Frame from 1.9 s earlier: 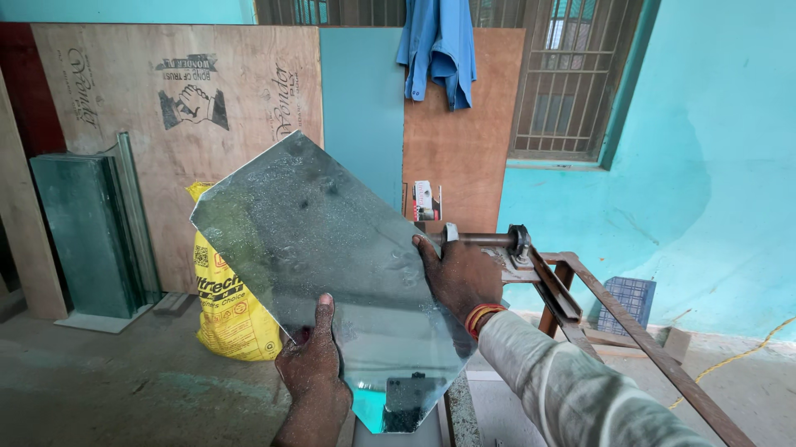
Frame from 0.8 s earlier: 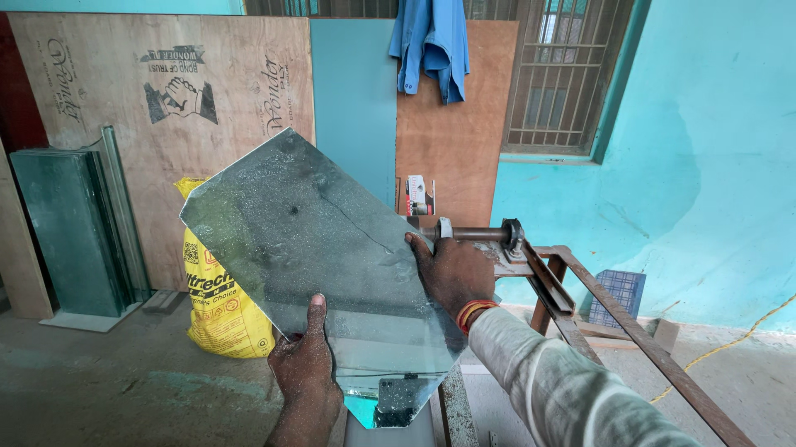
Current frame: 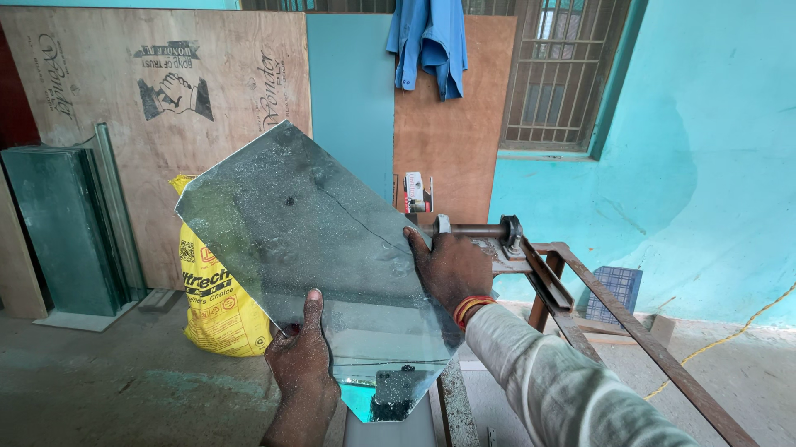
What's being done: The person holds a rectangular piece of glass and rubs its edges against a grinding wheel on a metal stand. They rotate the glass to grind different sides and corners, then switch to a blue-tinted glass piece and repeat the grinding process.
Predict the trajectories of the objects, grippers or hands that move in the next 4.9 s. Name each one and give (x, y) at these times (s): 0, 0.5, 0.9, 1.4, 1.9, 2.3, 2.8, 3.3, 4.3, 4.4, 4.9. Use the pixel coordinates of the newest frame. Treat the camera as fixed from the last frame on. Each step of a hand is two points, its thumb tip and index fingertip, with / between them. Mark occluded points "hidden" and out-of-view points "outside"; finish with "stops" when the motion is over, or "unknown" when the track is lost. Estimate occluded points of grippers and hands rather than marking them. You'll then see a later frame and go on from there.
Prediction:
rectangular mirror glass with clipped corners: (325, 266) (328, 273) (331, 284) (323, 260) (282, 230) (248, 231) (234, 237) (231, 244) (257, 241) (255, 240) (240, 241)
left hand: (317, 295)/(282, 309) (318, 296)/(288, 308) (320, 300)/(296, 319) (316, 291)/(285, 313) (286, 288)/(295, 301) (266, 292)/(286, 314) (249, 298)/(276, 320) (238, 300)/(266, 327) (259, 295)/(283, 315) (259, 296)/(282, 316) (251, 297)/(277, 321)
right hand: (407, 231)/(439, 263) (409, 236)/(440, 272) (406, 241)/(440, 271) (412, 228)/(440, 257) (386, 204)/(420, 227) (355, 201)/(395, 218) (336, 206)/(377, 220) (326, 209)/(369, 226) (352, 206)/(393, 224) (349, 204)/(391, 217) (339, 204)/(382, 220)

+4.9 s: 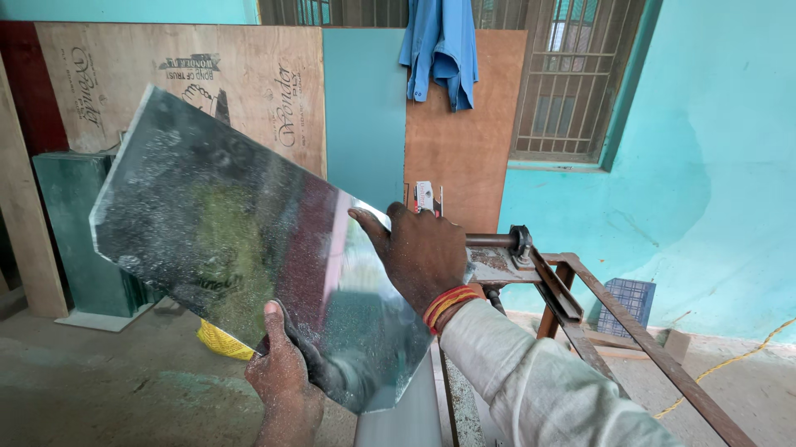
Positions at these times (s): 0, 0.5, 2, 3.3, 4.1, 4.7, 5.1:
rectangular mirror glass with clipped corners: (261, 251) (337, 298) (391, 201) (458, 244) (464, 317) (487, 320) (494, 320)
left hand: (270, 305)/(292, 329) (315, 313)/(308, 345) (359, 242)/(293, 238) (267, 153)/(250, 166) (322, 287)/(317, 305) (357, 284)/(333, 307) (364, 285)/(338, 305)
right hand: (356, 217)/(396, 232) (403, 247)/(441, 275) (519, 327)/(510, 325) (656, 248)/(649, 278) (583, 265)/(619, 316) (597, 275)/(633, 318) (603, 274)/(640, 316)

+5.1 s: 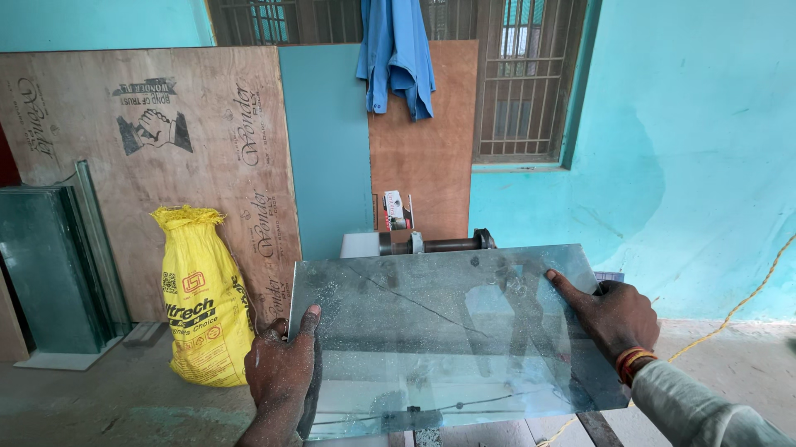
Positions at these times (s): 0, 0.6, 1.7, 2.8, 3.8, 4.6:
rectangular mirror glass with clipped corners: (450, 335) (451, 334) (411, 332) (263, 343) (214, 352) (207, 348)
left hand: (318, 312)/(295, 334) (317, 312)/(298, 336) (274, 311)/(258, 335) (108, 329)/(108, 357) (58, 332)/(67, 335) (49, 327)/(62, 336)
right hand: (552, 281)/(590, 318) (554, 279)/(592, 314) (528, 279)/(557, 314) (397, 281)/(413, 306) (361, 283)/(379, 308) (360, 287)/(383, 320)

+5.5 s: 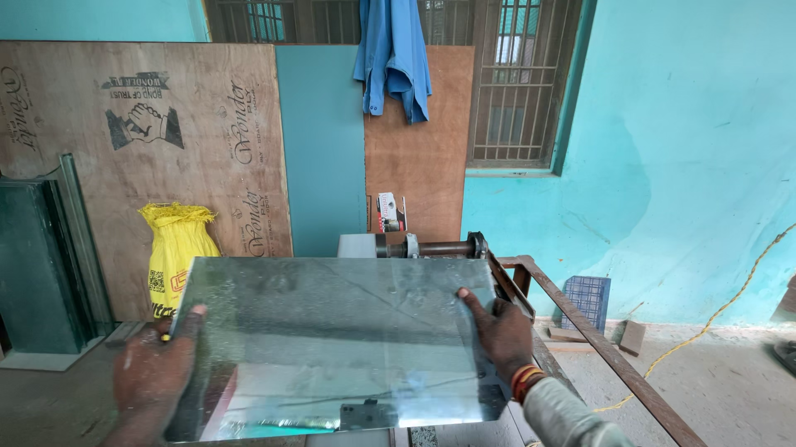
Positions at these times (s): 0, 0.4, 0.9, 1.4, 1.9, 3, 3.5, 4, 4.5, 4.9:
rectangular mirror glass with clipped corners: (340, 340) (414, 339) (446, 327) (444, 320) (377, 316) (223, 350) (296, 340) (388, 328) (453, 323) (445, 314)
left hand: (201, 312)/(180, 332) (281, 309)/(261, 329) (311, 305)/(302, 322) (304, 297)/(294, 331) (225, 307)/(225, 319) (30, 349)/(31, 371) (140, 329)/(142, 351) (248, 303)/(235, 319) (317, 296)/(310, 313) (301, 291)/(299, 314)
right hand: (466, 294)/(484, 329) (527, 290)/(548, 332) (559, 276)/(581, 313) (567, 268)/(587, 307) (511, 260)/(534, 296) (363, 277)/(379, 303) (420, 279)/(439, 311) (499, 285)/(516, 322) (567, 279)/(585, 316) (575, 269)/(590, 308)

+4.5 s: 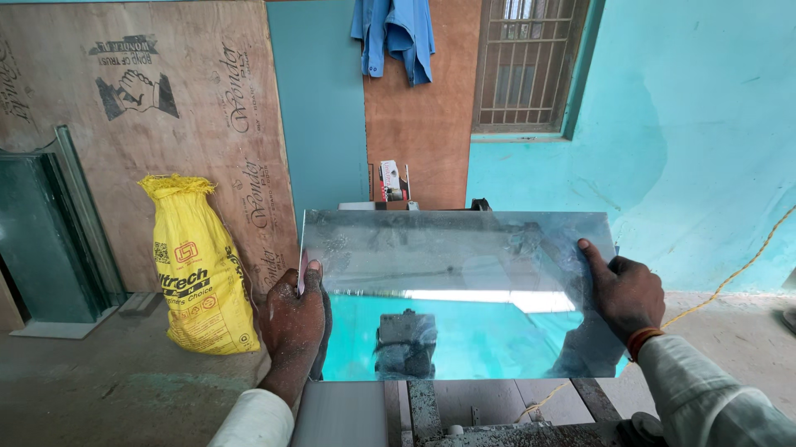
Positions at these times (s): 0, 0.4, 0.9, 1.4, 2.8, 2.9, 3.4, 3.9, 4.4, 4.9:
rectangular mirror glass with clipped corners: (460, 292) (452, 283) (349, 286) (228, 316) (452, 309) (456, 305) (409, 295) (247, 308) (215, 300) (344, 286)
left hand: (317, 264)/(310, 282) (299, 258)/(299, 282) (179, 287)/(194, 297) (31, 325)/(42, 348) (307, 286)/(302, 299) (309, 284)/(305, 298) (260, 281)/(259, 298) (57, 305)/(58, 323) (11, 293)/(19, 315) (176, 262)/(181, 276)
right hand: (584, 245)/(602, 284) (594, 234)/(608, 276) (488, 224)/(513, 265) (374, 232)/(397, 273) (571, 259)/(587, 294) (577, 256)/(593, 292) (536, 241)/(554, 282) (399, 239)/(417, 284) (383, 240)/(399, 290) (487, 241)/(497, 286)

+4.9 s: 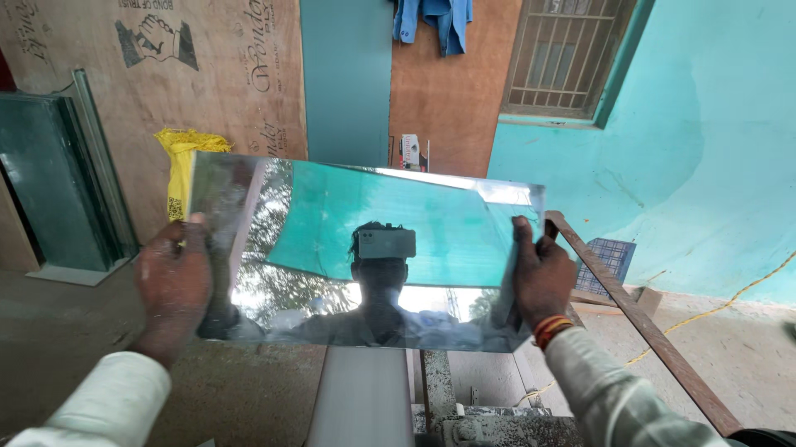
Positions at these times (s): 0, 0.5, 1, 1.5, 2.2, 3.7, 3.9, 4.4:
rectangular mirror glass with clipped corners: (368, 256) (477, 260) (446, 263) (297, 275) (250, 280) (329, 275) (239, 290) (147, 359)
left hand: (197, 217)/(201, 233) (323, 226)/(325, 253) (294, 236)/(293, 254) (110, 273)/(118, 286) (52, 259)/(47, 279) (120, 270)/(140, 279) outside/(27, 314) outside
right hand: (521, 221)/(524, 269) (627, 213)/(631, 256) (591, 213)/(598, 254) (452, 203)/(464, 250) (413, 220)/(425, 261) (506, 210)/(510, 258) (429, 211)/(435, 258) (361, 209)/(386, 238)

